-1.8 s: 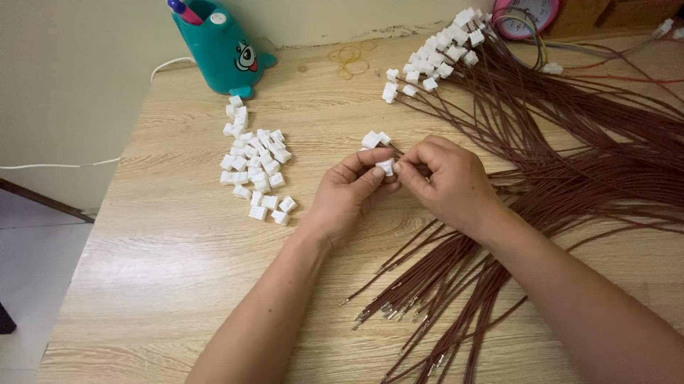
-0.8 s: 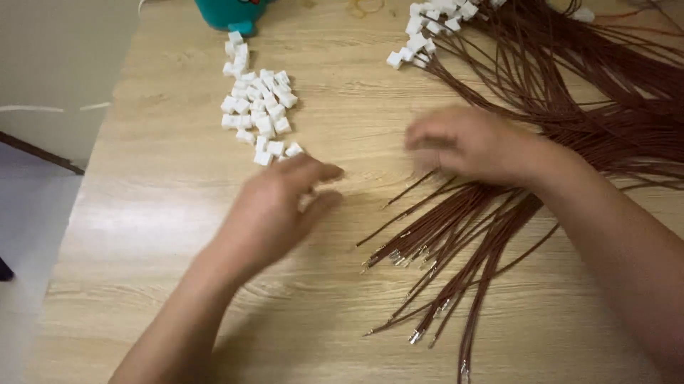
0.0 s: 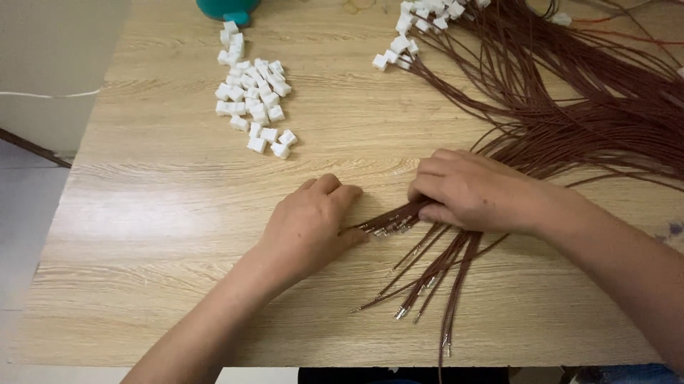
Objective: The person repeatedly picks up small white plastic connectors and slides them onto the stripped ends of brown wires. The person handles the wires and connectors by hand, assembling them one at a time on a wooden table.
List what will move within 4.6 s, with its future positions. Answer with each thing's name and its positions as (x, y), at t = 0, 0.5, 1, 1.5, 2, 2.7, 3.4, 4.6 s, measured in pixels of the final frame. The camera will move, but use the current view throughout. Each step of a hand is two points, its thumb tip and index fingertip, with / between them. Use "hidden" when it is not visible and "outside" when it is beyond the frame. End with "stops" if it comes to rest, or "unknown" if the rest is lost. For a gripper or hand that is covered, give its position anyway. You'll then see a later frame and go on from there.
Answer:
bunch of brown wires: (419, 210) (417, 193) (410, 130) (416, 106) (404, 114) (440, 94) (435, 112) (436, 103)
pile of white connectors: (254, 94) (254, 94) (254, 94) (254, 94) (254, 94) (254, 90) (276, 78) (271, 73)
left hand: (362, 240)/(355, 194) (352, 201)/(348, 196) (340, 122)/(343, 100) (417, 41)/(441, 45) (384, 37)/(411, 54) (319, 152)/(258, 88) (348, 140)/(327, 112) (388, 101)/(401, 84)
right hand: (423, 221)/(421, 203) (426, 201)/(422, 186) (408, 141)/(404, 140) (409, 131)/(402, 133) (406, 130)/(395, 123) (428, 104)/(430, 113) (420, 127)/(422, 122) (416, 118)/(417, 116)

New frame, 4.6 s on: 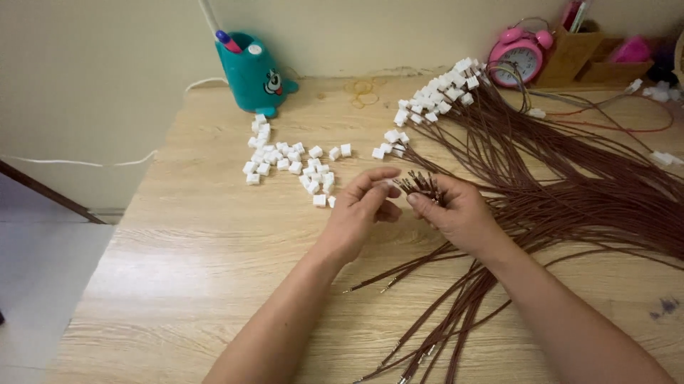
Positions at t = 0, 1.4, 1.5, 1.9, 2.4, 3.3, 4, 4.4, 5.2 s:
bunch of brown wires: (425, 188) (436, 192) (434, 192) (432, 192) (446, 188) (438, 194) (430, 200) stops
left hand: (385, 185)/(396, 171) (387, 191)/(386, 168) (384, 189)/(391, 174) (390, 193)/(393, 192) (389, 197)/(391, 171) (390, 202)/(391, 181) (389, 202)/(397, 183) (386, 201)/(395, 184) (383, 200)/(392, 181)
right hand: (410, 199)/(411, 197) (410, 198)/(414, 196) (406, 199)/(409, 196) (403, 198)/(405, 194) (416, 196)/(422, 191) (413, 202)/(417, 195) (409, 212)/(416, 203) stops

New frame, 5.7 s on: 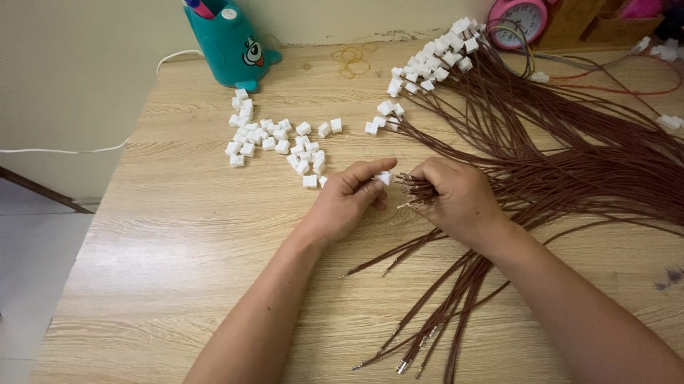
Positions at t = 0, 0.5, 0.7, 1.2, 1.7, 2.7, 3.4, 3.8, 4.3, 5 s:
bunch of brown wires: (419, 189) (421, 186) (422, 182) (428, 175) (427, 177) (425, 180) (425, 181) (444, 165) (408, 193) (453, 140)
white plastic connector: (383, 178) (380, 174) (382, 173) (380, 171) (383, 173) (386, 174) (392, 178) (367, 168) (364, 198) (377, 227)
left hand: (380, 181)/(392, 159) (376, 180)/(384, 160) (379, 178)/(384, 162) (378, 179)/(379, 161) (380, 179)/(381, 165) (385, 180)/(384, 164) (390, 184)/(391, 168) (366, 174)/(368, 160) (340, 137)/(349, 125) (382, 196)/(381, 186)
right hand: (398, 198)/(411, 183) (408, 194)/(409, 179) (413, 198)/(413, 180) (409, 185)/(417, 177) (407, 187)/(417, 180) (401, 188)/(412, 183) (404, 191)/(413, 182) (416, 166)/(412, 162) (401, 213)/(394, 195) (432, 141)/(431, 164)

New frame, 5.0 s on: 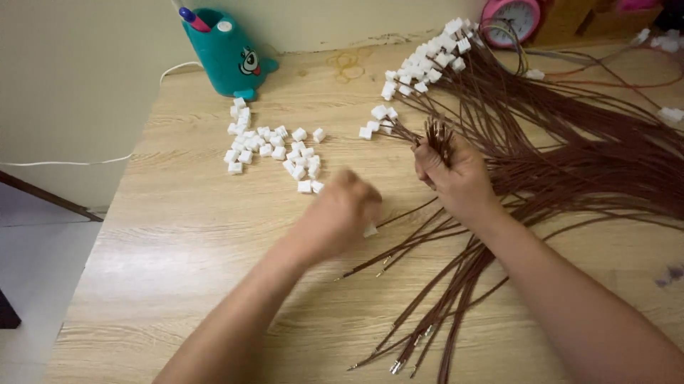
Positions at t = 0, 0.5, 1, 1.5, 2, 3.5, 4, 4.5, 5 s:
bunch of brown wires: (439, 141) (431, 183) (418, 159) (426, 153) (427, 157) (427, 156) (426, 157) (424, 161) (420, 167)
white plastic connector: hidden hidden (357, 175) (358, 178) (361, 177) (380, 175) (379, 170) (376, 172) (376, 178)
left hand: (373, 198)/(373, 188) (381, 153)/(377, 151) (379, 178)/(380, 162) (380, 173)/(382, 171) (382, 173)/(383, 169) (390, 189)/(382, 166) (384, 181)/(380, 159) (381, 183)/(378, 159) (383, 189)/(375, 169)
right hand: (419, 143)/(419, 165) (407, 202)/(413, 206) (394, 168)/(400, 174) (400, 157)/(399, 170) (398, 171)/(401, 165) (405, 165)/(405, 170) (404, 169)/(404, 172) (402, 172)/(402, 173) (400, 176)/(400, 178)

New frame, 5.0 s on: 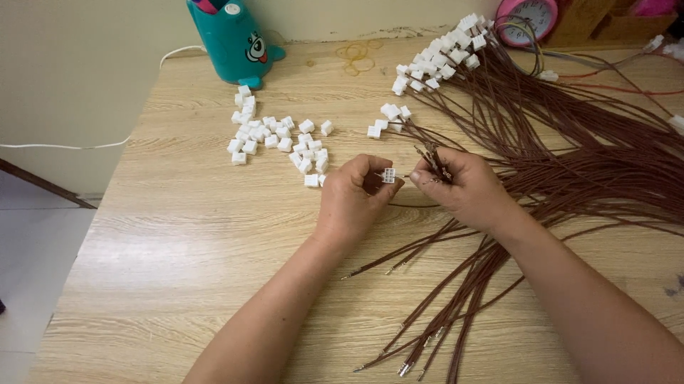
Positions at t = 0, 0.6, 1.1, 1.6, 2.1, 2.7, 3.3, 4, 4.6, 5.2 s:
white plastic connector: (388, 175) (386, 179) (390, 177) (393, 171) (391, 175) (393, 171) (392, 172) (392, 172) (387, 191) (381, 207)
left hand: (395, 187)/(387, 166) (396, 188)/(388, 169) (396, 191)/(391, 170) (397, 185)/(396, 166) (396, 184)/(396, 163) (398, 182)/(396, 162) (397, 184)/(395, 163) (399, 181)/(396, 163) (400, 206)/(393, 178) (381, 166)/(380, 154)

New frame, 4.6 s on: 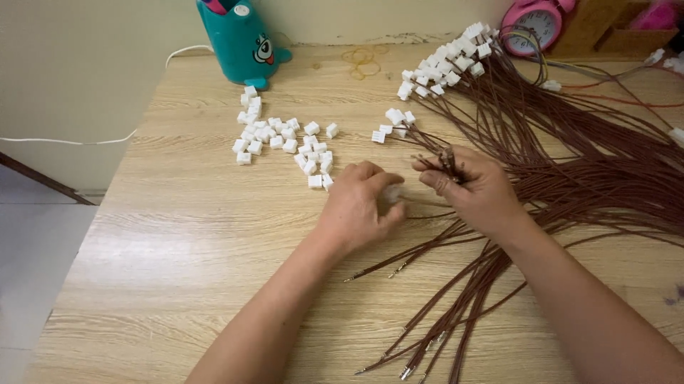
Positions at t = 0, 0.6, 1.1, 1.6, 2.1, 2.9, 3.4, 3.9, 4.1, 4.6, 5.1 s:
bunch of brown wires: (449, 166) (439, 176) (441, 174) (454, 165) (450, 171) (447, 175) (444, 176) (440, 180) (439, 182) (439, 181) (436, 187)
white plastic connector: (392, 194) (386, 210) stops
white plastic connector: hidden hidden (328, 184) (375, 155) (386, 165) (390, 170) stops
left hand: (404, 209)/(398, 182) (387, 169)/(386, 157) (331, 200)/(335, 176) (377, 159)/(380, 152) (393, 181)/(389, 156) (384, 178)/(389, 162) (387, 179)/(391, 163) stops
right hand: (419, 174)/(419, 169) (416, 181)/(415, 171) (420, 171)/(419, 174) (429, 165)/(428, 164) (421, 171)/(421, 167) (423, 176)/(424, 168) (419, 178)/(423, 177) (419, 177)/(425, 178) (413, 179)/(420, 179) (415, 177)/(420, 174) (412, 181)/(417, 183)

